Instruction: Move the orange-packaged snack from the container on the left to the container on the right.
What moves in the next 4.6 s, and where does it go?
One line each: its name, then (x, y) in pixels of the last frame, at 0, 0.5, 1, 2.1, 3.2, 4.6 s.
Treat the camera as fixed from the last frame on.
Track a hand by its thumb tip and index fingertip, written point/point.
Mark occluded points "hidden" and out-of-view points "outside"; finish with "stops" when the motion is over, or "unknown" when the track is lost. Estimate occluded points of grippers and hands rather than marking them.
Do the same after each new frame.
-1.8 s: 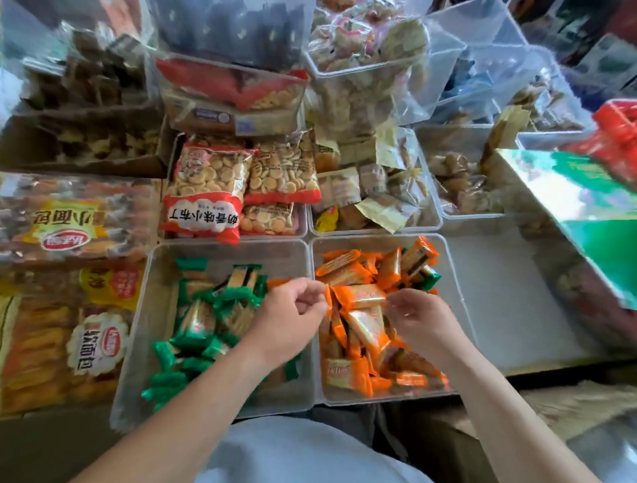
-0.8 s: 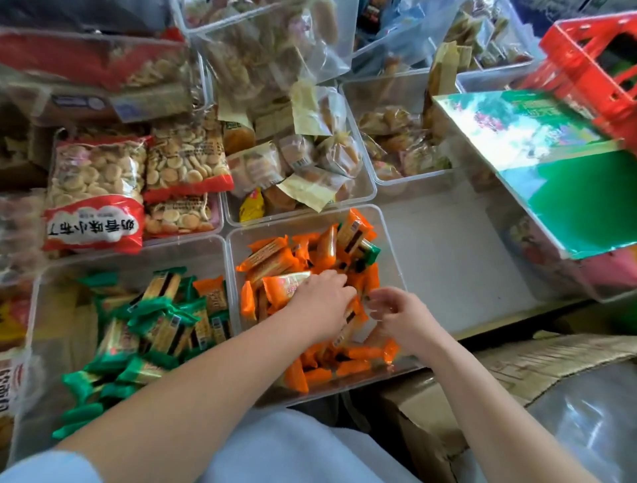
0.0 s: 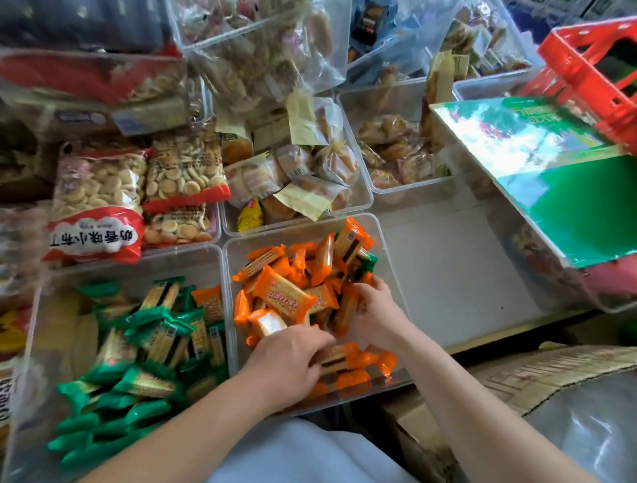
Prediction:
green-wrapped snack: (364, 261) (364, 261) hidden (415, 272) (413, 286) hidden
green-wrapped snack: (370, 292) (370, 292) (370, 292) (370, 292) (352, 304) hidden
left hand: (320, 358)/(337, 336) (333, 350)/(336, 342) (316, 299)/(325, 290) (360, 298)/(367, 288) (352, 295)/(349, 275) (191, 307)/(198, 302)
right hand: (350, 316)/(350, 287) (388, 342)/(353, 329) (351, 275)/(356, 240) (415, 276)/(415, 265) (410, 295)/(415, 288) (197, 309)/(192, 302)

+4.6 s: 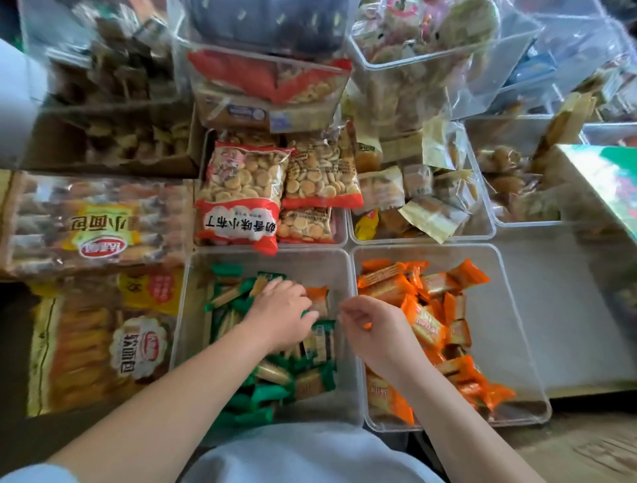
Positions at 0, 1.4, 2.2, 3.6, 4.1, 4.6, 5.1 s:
orange-wrapped snack: (317, 301) (375, 318) (506, 353) (478, 346) hidden hidden hidden
left hand: (316, 306)/(313, 301) (298, 309)/(305, 295) (442, 352)/(440, 333) (420, 312)/(419, 296) (420, 334)/(404, 275) (442, 331)/(426, 336) (416, 311)/(417, 271)
right hand: (345, 314)/(337, 305) (387, 308)/(395, 306) (527, 346)/(528, 345) (482, 336)/(467, 322) (446, 320)/(441, 296) (455, 331)/(446, 306) (447, 294)/(436, 285)

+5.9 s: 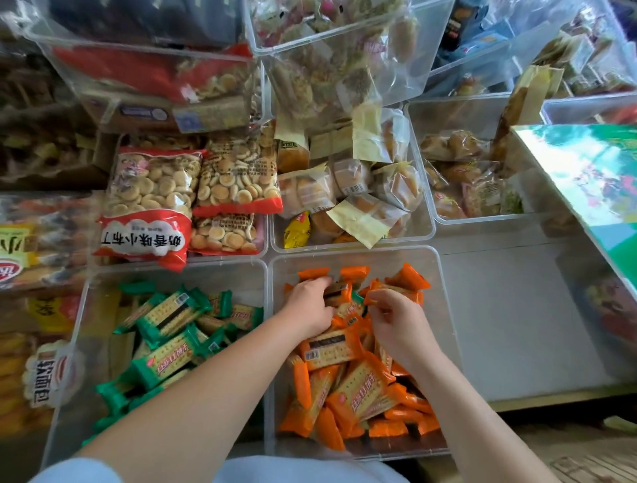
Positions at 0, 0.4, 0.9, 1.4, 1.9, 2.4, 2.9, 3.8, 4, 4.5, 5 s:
green-wrapped snack: (357, 299) (351, 301) (382, 295) (382, 296) (385, 312) (390, 323) (426, 312) (364, 320) (369, 324) (384, 310) (212, 310)
orange-wrapped snack: hidden hidden hidden hidden hidden (320, 322) (338, 325) hidden hidden hidden hidden
left hand: (336, 305)/(329, 274) (340, 336)/(336, 323) (332, 322)/(332, 312) (314, 318)/(325, 310) (333, 341)/(339, 312) (316, 327)/(308, 302) (343, 331)/(333, 304) (302, 328)/(309, 308) (297, 310)/(299, 302) (345, 305)/(337, 281) (214, 324)/(198, 288)
right hand: (373, 306)/(365, 291) (362, 314)/(349, 292) (388, 296)/(397, 286) (389, 300)/(398, 291) (391, 318)/(401, 311) (395, 331)/(407, 324) (426, 327)/(446, 321) (368, 324)/(377, 317) (371, 331)/(382, 321) (391, 333)/(402, 323) (306, 339)/(305, 339)

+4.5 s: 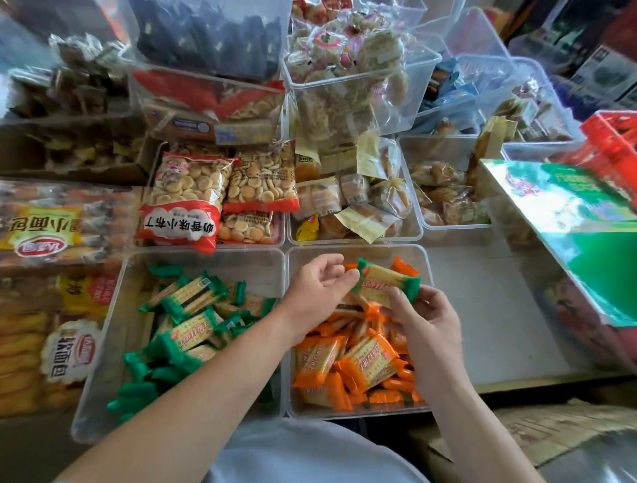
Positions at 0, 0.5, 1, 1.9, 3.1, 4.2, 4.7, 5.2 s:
green-wrapped snack: (385, 283) (236, 289) (227, 311) stops
green-wrapped snack: (341, 285) (341, 285) (341, 285) (341, 285) (341, 285) (328, 277) (232, 291) (254, 286)
left hand: (356, 274)/(348, 259) (243, 293)/(229, 264) (292, 304)/(285, 277) (294, 301)/(283, 281) (351, 317)/(347, 303) (323, 286)/(327, 275) (247, 297)/(227, 277) (292, 293)/(287, 277)
right hand: (393, 290)/(401, 286) (321, 307)/(320, 306) (310, 295)/(307, 280) (354, 281)/(357, 272) (369, 306)/(367, 288) (361, 310)/(357, 305) (333, 323)/(343, 306) (344, 266)/(341, 277)

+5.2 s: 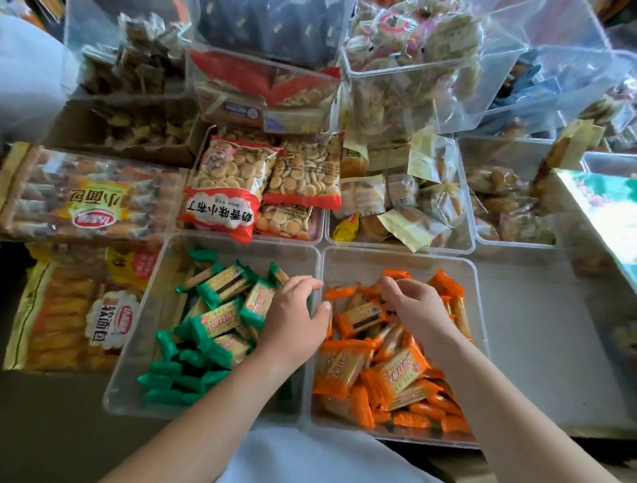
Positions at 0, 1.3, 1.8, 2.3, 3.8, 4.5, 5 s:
green-wrapped snack: hidden (380, 314) (380, 314) hidden (371, 311) (281, 264) (255, 277)
left hand: (326, 297)/(323, 279) (339, 273)/(339, 248) (362, 298)/(365, 285) (386, 320)/(389, 287) (383, 314)/(379, 302) (288, 260)/(283, 264) (348, 309)/(348, 292)
right hand: (385, 275)/(379, 286) (393, 287)/(394, 274) (398, 283)/(391, 276) (424, 313)/(417, 297) (430, 310)/(425, 297) (355, 293)/(365, 272) (417, 290)/(417, 267)

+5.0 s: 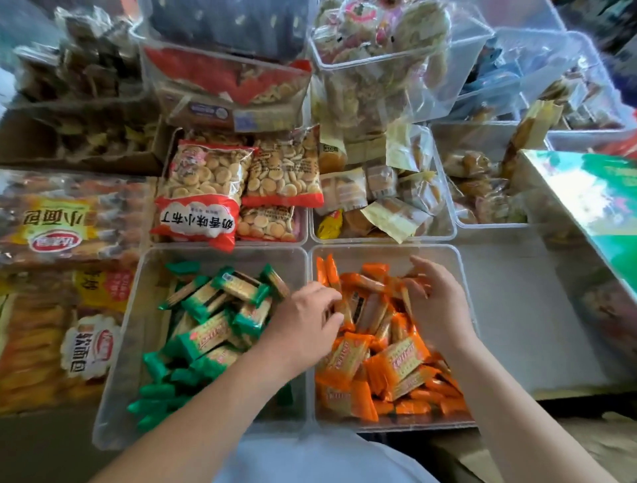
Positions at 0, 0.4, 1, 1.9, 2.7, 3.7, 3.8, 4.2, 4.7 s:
orange-wrapped snack: hidden hidden hidden (348, 282) (374, 284) hidden hidden hidden hidden
orange-wrapped snack: hidden hidden hidden hidden hidden (363, 306) (356, 273) (335, 279) (337, 281)
left hand: (344, 309)/(342, 292) (369, 344)/(370, 315) (363, 339)/(370, 314) (353, 276)/(344, 261) (369, 284)/(359, 254) (366, 329)/(357, 310) (377, 295)/(353, 279) (342, 302)/(336, 272) (329, 359)/(325, 341)
right hand: (409, 282)/(406, 258) (412, 320)/(414, 301) (413, 296)/(404, 270) (401, 334)/(384, 319) (433, 289)/(427, 270) (406, 328)/(422, 304) (407, 324)/(426, 307) (421, 292)/(432, 275) (335, 351)/(348, 331)

